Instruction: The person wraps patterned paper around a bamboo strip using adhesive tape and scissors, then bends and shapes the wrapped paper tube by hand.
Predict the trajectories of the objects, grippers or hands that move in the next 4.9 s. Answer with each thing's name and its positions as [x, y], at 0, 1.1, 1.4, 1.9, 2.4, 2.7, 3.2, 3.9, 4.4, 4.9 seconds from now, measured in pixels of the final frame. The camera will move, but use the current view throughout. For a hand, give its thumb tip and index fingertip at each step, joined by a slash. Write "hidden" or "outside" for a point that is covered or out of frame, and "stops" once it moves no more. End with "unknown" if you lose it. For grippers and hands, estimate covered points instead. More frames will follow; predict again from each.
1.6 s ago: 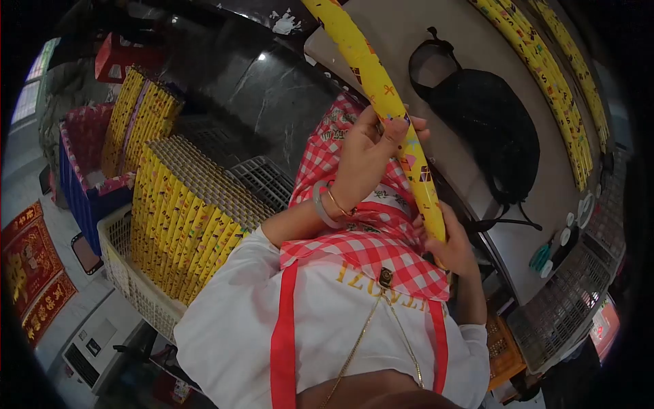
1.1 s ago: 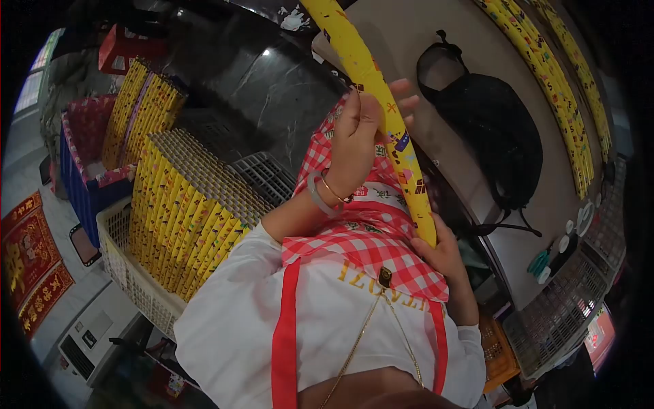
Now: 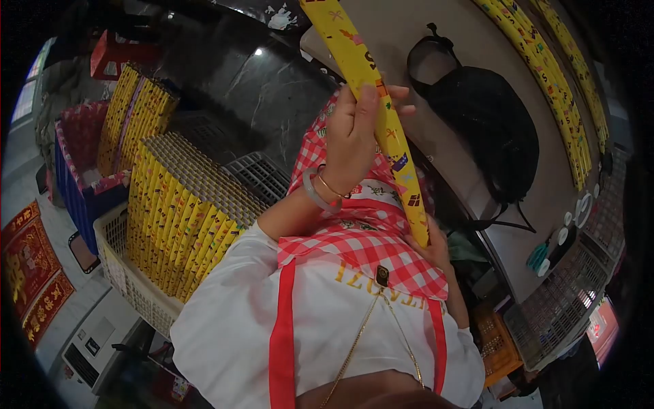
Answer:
yellow patterned paper tube: [363, 72] [375, 73] [383, 79] [379, 80] [382, 83] [381, 82] [379, 88] [370, 92] [363, 90] [363, 92]
left hand: [363, 86]/[384, 76] [375, 98]/[395, 79] [378, 104]/[398, 81] [392, 113]/[399, 82] [402, 139]/[403, 81] [400, 127]/[401, 80] [407, 148]/[396, 77] [341, 34]/[345, 20] [282, 17]/[326, 6] [258, 2]/outside

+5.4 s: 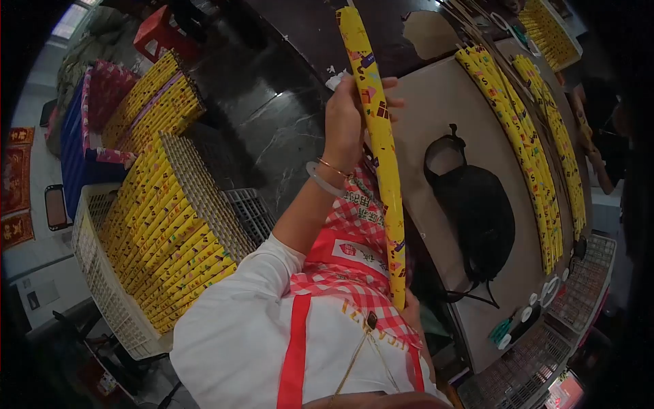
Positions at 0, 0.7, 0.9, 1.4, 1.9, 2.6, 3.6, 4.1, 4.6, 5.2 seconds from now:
yellow patterned paper tube: [387, 169] [373, 169] [373, 167] [365, 171] [363, 170] [363, 174] [373, 169] [371, 171] [364, 169] [366, 168]
left hand: [335, 70]/[375, 71] [314, 29]/[342, 37] [300, 23]/[337, 30] [281, 33]/[339, 31] [310, 27]/[328, 38] [299, 29]/[328, 43] [329, 55]/[349, 47] [325, 45]/[346, 48] [310, 29]/[326, 39] [297, 41]/[298, 33]

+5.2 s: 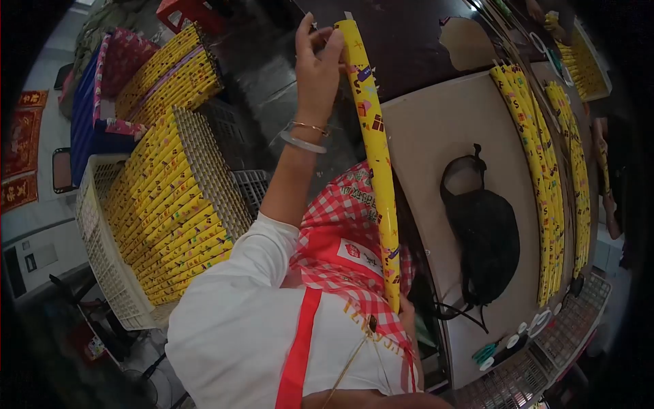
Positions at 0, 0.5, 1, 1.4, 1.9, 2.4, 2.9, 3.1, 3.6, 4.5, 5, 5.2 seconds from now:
yellow patterned paper tube: [382, 178] [365, 179] [376, 175] [374, 175] [382, 174] [385, 161] [386, 154] [388, 156] [411, 153] [417, 138] [409, 147] [406, 149]
left hand: [327, 33]/[330, 24] [325, 37]/[322, 37] [320, 29]/[330, 25] [334, 38]/[343, 31] [302, 45]/[333, 47] [356, 115]/[397, 123] [368, 112]/[397, 119] [370, 118]/[399, 126] [399, 156]/[425, 160] [410, 143]/[417, 138] [409, 155]/[415, 151] [402, 152]/[404, 155]
right hand: [380, 308]/[387, 290] [378, 309]/[386, 288] [382, 306]/[388, 288] [382, 305]/[387, 288] [383, 305]/[389, 287] [386, 272]/[398, 245] [387, 272]/[397, 233] [404, 255]/[417, 223] [416, 148]/[416, 132] [399, 264]/[414, 238] [395, 274]/[415, 247] [393, 277]/[411, 252]

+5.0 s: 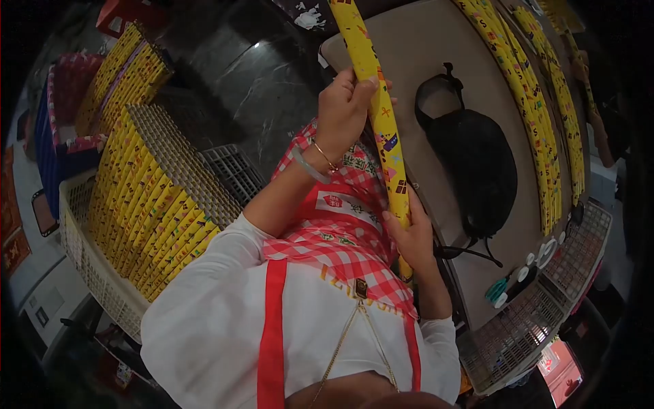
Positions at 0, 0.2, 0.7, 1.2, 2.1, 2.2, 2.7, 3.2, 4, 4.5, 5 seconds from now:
yellow patterned paper tube: [369, 72] [367, 75] [368, 83] [368, 83] [377, 78] [422, 118] [523, 221] [495, 206] [389, 98] [410, 111] [497, 138]
left hand: [370, 77]/[377, 75] [362, 77]/[366, 83] [320, 54]/[347, 60] [366, 93]/[373, 83] [350, 53]/[406, 70] [376, 43]/[445, 58] [566, 183]/[558, 164] [550, 140]/[539, 127] [282, 3]/outside [274, 0]/outside outside/[305, 2]
right hand: [384, 215]/[400, 183] [382, 220]/[397, 188] [381, 225]/[394, 195] [382, 226]/[396, 196] [393, 253]/[408, 219] [409, 269]/[430, 233] [449, 286]/[480, 256] [450, 264]/[483, 234] [462, 251]/[493, 229] [481, 261]/[509, 243] [549, 241]/[567, 239]

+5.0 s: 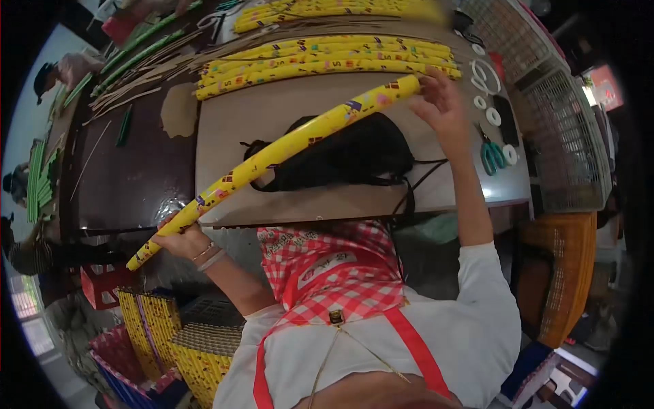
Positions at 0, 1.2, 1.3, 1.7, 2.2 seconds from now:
yellow patterned paper tube: [271, 155] [299, 149] [291, 152] [275, 159] [260, 173]
left hand: [149, 238]/[160, 224] [168, 237]/[183, 216] [168, 235]/[185, 215] [170, 235]/[184, 218] [175, 233]/[186, 220]
right hand: [412, 103]/[427, 69] [439, 88]/[446, 64] [435, 86]/[439, 64] [361, 111]/[433, 69] [408, 88]/[442, 63]

